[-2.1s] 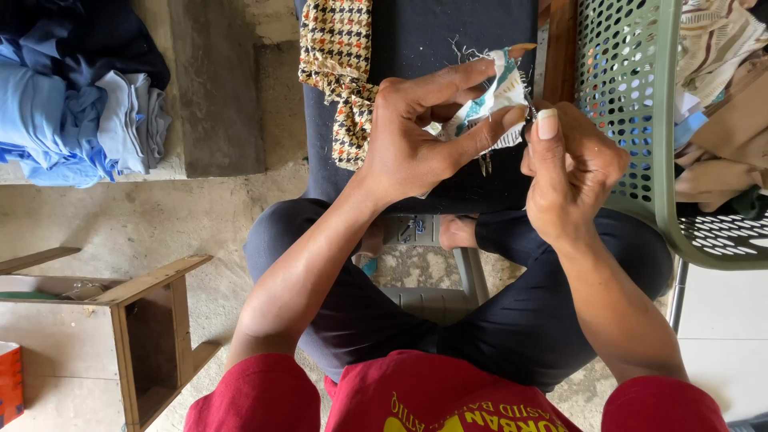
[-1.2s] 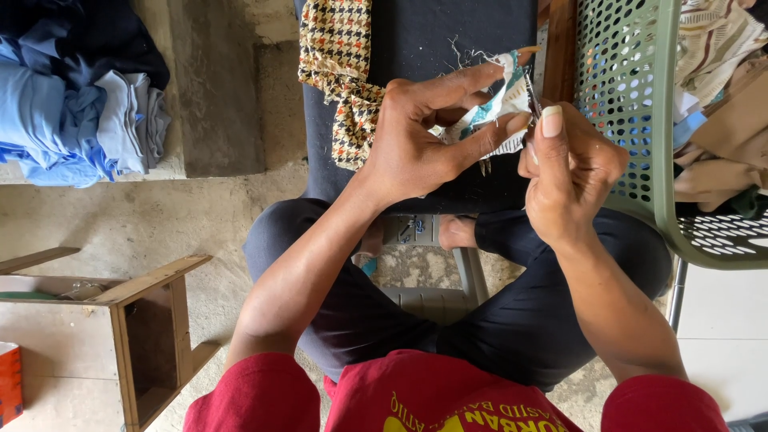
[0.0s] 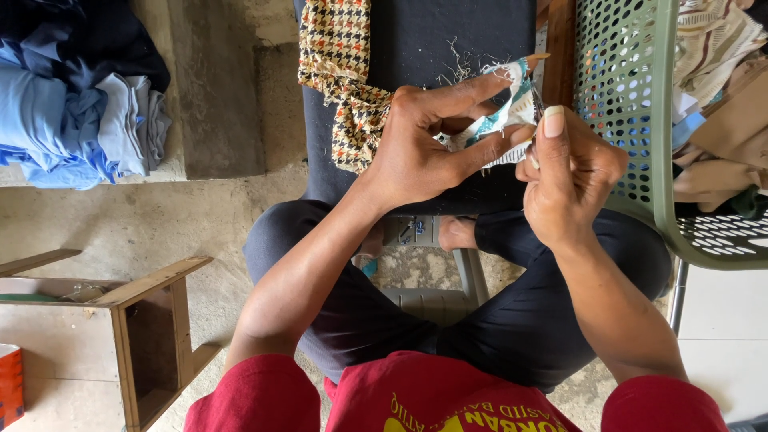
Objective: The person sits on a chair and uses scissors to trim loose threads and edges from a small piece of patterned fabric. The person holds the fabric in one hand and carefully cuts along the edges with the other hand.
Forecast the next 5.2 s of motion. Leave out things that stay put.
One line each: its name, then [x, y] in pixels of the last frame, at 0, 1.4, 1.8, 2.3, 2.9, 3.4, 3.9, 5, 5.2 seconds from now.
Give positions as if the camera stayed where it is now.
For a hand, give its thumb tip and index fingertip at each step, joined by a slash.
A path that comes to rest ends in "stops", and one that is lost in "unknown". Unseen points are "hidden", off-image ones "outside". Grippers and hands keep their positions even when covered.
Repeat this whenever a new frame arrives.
white striped fabric piece with teal band: [494, 120] [469, 160] [470, 146] [462, 135] [462, 139] [453, 138] [455, 152] [444, 96] [442, 93]
black and silver thread snips: [536, 113] [582, 120] [613, 115] [602, 122] [590, 118] [537, 132] [534, 129] [565, 97] [560, 94]
left hand: [519, 138]/[513, 80] [498, 156]/[529, 118] [494, 126]/[438, 156] [506, 137]/[509, 127] [497, 113]/[498, 125] [482, 109]/[494, 105] [489, 143]/[516, 128] [492, 106]/[459, 54] [488, 110]/[445, 56]
right hand: [551, 119]/[520, 154] [509, 124]/[528, 154] [540, 96]/[532, 120] [535, 104]/[521, 125] [536, 104]/[531, 140] [554, 114]/[508, 149] [496, 157]/[488, 118] [524, 118]/[520, 127] [529, 119]/[522, 133]

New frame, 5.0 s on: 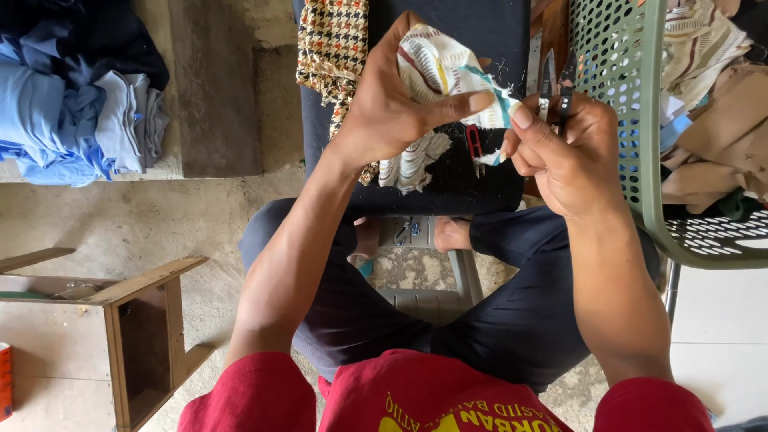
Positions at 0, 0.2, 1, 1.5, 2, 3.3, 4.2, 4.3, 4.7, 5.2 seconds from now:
white striped fabric piece with teal band: [439, 94] [437, 90] [445, 134] [440, 134] [432, 126] [436, 116] [437, 113] [438, 113] [437, 113] [440, 127]
black and silver thread snips: [556, 96] [550, 93] [544, 111] [545, 110] [536, 119] [508, 115] [508, 111] [510, 111] [521, 102] [549, 109]
left hand: [484, 103]/[454, 52] [481, 106]/[440, 54] [490, 141]/[483, 153] [482, 131]/[489, 133] [471, 92]/[481, 90] [477, 94]/[498, 76] [484, 103]/[508, 82] [488, 103]/[506, 82] [482, 103]/[503, 77] [484, 121]/[503, 86]
right hand: [516, 117]/[512, 125] [521, 117]/[514, 131] [510, 127]/[502, 117] [511, 121]/[504, 111] [558, 107]/[507, 118] [520, 106]/[494, 137] [521, 106]/[508, 147] [518, 107]/[515, 151] [536, 97]/[508, 131] [493, 117]/[490, 117]

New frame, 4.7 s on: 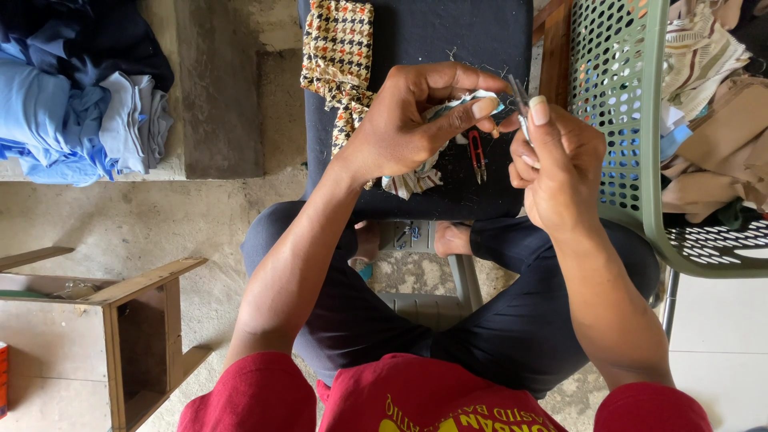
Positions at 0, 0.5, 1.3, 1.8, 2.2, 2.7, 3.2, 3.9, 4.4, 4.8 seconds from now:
white striped fabric piece with teal band: [442, 120] [444, 134] [441, 122] [439, 121] [452, 110] [470, 109] stops
black and silver thread snips: [523, 110] [551, 117] [517, 115] [518, 115] [524, 113] [530, 112] [534, 106] [533, 115] stops
left hand: [486, 112]/[506, 86] [488, 129]/[506, 95] [487, 107]/[494, 100] [486, 103]/[496, 96] [496, 98]/[502, 94] [506, 106]/[516, 94] [500, 98]/[509, 91] [501, 101]/[512, 94] [501, 102]/[513, 96] [504, 108]/[514, 101]
right hand: [538, 106]/[510, 139] [496, 125]/[492, 124] [522, 122]/[497, 109] [524, 119]/[507, 149] [529, 118]/[503, 113] [535, 118]/[508, 131] [543, 118]/[518, 142] [535, 114]/[515, 136] [535, 115]/[514, 122] [533, 117]/[516, 114]

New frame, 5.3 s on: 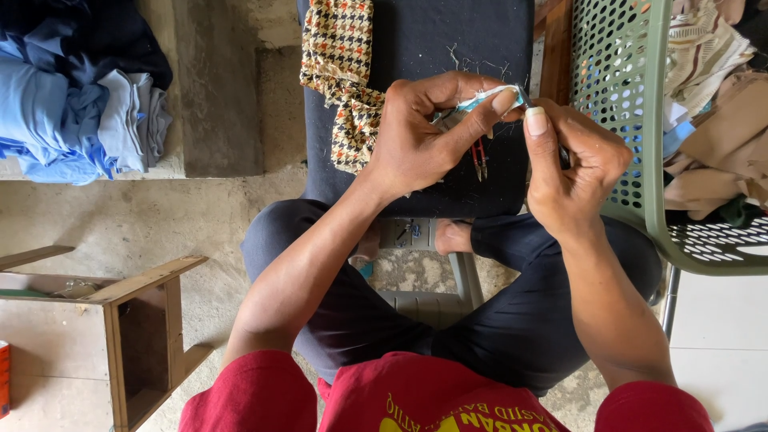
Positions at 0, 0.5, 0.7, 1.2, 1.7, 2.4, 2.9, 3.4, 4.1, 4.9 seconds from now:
white striped fabric piece with teal band: [470, 106] [471, 108] [473, 108] [486, 124] [481, 123] [487, 131] [490, 132] [492, 130] [473, 124] [477, 124]
black and silver thread snips: [533, 110] [533, 112] [533, 109] [560, 115] [543, 114] [550, 115] [567, 112] [564, 103] [534, 108] [527, 115]
left hand: [504, 104]/[516, 96] [507, 107]/[514, 109] [507, 106]/[516, 108] [499, 102]/[515, 89] [491, 80]/[505, 76] [503, 103]/[518, 92] [506, 97]/[510, 94] [517, 131]/[524, 82] [499, 101]/[498, 60] [504, 105]/[504, 66]
right hand: [536, 113]/[513, 113] [533, 115]/[512, 115] [537, 113]/[514, 123] [511, 113]/[522, 128] [502, 123]/[521, 135] [512, 119]/[520, 127] [531, 106]/[530, 120] [531, 103]/[535, 128] [544, 123]/[521, 95] [540, 119]/[520, 164]

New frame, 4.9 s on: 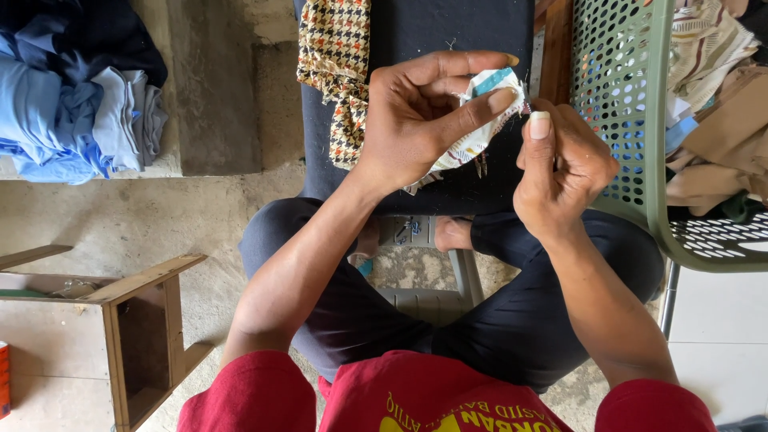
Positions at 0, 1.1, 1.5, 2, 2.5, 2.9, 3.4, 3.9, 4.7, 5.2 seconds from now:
white striped fabric piece with teal band: [478, 122] [470, 143] [462, 118] [447, 112] [446, 115] [446, 118] [449, 118] [463, 130] [464, 147] [458, 143]
black and silver thread snips: [529, 113] [592, 108] [566, 122] [549, 137] [548, 114] [524, 127] [526, 129] [547, 135] [560, 123] [578, 107]
left hand: [506, 103]/[506, 63] [487, 141]/[483, 143] [466, 70]/[464, 95] [495, 116]/[437, 108] [495, 127]/[429, 111] [498, 133]/[438, 117] [498, 131]/[449, 122] [497, 151]/[456, 132] [495, 162]/[512, 107] [464, 149]/[451, 144]
right hand: [542, 116]/[522, 162] [544, 93]/[537, 122] [518, 120]/[520, 148] [514, 122]/[515, 121] [564, 118]/[532, 122] [530, 126]/[533, 164] [528, 121]/[546, 173] [493, 151]/[522, 173] [488, 142]/[500, 147] [515, 130]/[527, 130]

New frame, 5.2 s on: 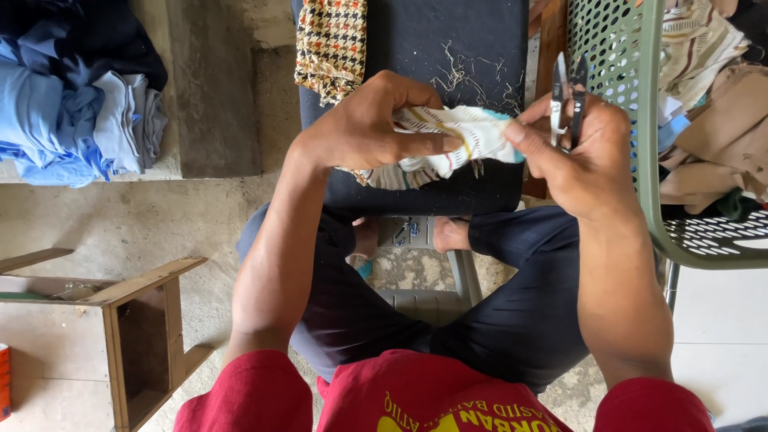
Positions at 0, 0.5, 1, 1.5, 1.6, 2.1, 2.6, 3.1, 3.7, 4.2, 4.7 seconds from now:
white striped fabric piece with teal band: [451, 142] [447, 109] [445, 106] [445, 105] [445, 101] [437, 100] [432, 95] [437, 100] [447, 105] [449, 113] [453, 113]
black and silver thread snips: [568, 106] [557, 108] [545, 108] [549, 116] [551, 113] [559, 117] [521, 113] [513, 117] [557, 105] [554, 111] [564, 115]
left hand: [457, 147]/[444, 142] [484, 116]/[466, 100] [492, 115]/[454, 93] [492, 115]/[454, 90] [494, 113]/[454, 95] [490, 106]/[445, 96] [485, 109]/[438, 86] [486, 117]/[436, 92] [493, 124]/[445, 95] [494, 134]/[459, 100] [496, 125]/[466, 97]
right hand: [507, 128]/[519, 128] [502, 122]/[509, 117] [502, 118]/[499, 112] [499, 118]/[504, 119] [501, 121]/[510, 121] [496, 117]/[521, 110] [531, 127]/[522, 96] [522, 135]/[516, 106] [546, 136]/[521, 105] [498, 134]/[495, 137] [512, 118]/[505, 129]

